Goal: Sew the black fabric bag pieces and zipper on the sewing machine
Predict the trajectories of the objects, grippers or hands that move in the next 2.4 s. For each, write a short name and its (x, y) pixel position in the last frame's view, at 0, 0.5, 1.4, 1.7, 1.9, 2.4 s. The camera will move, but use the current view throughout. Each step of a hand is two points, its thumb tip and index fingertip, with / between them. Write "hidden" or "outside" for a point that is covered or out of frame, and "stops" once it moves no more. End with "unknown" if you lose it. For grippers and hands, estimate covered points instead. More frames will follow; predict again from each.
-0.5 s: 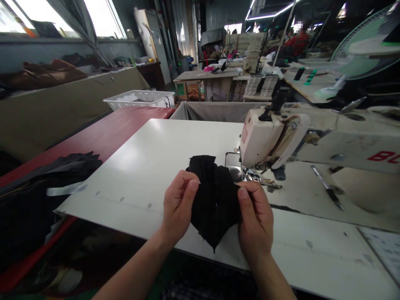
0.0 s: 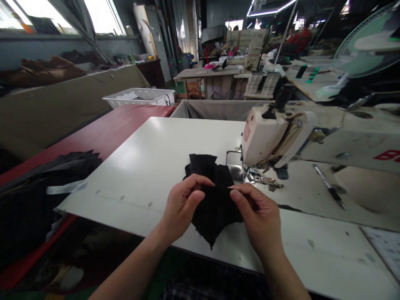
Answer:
black fabric bag piece with zipper: (213, 200) (211, 197) (210, 199) (210, 196) (210, 195) (175, 205)
left hand: (206, 184)/(213, 189) (199, 185)/(205, 194) (199, 189)/(197, 203) (196, 193)/(198, 205) (201, 194)/(208, 196) (209, 179)/(202, 180)
right hand: (232, 191)/(228, 194) (233, 196)/(234, 193) (228, 196)/(225, 198) (228, 195)/(224, 193) (232, 193)/(227, 195) (202, 203)/(202, 205)

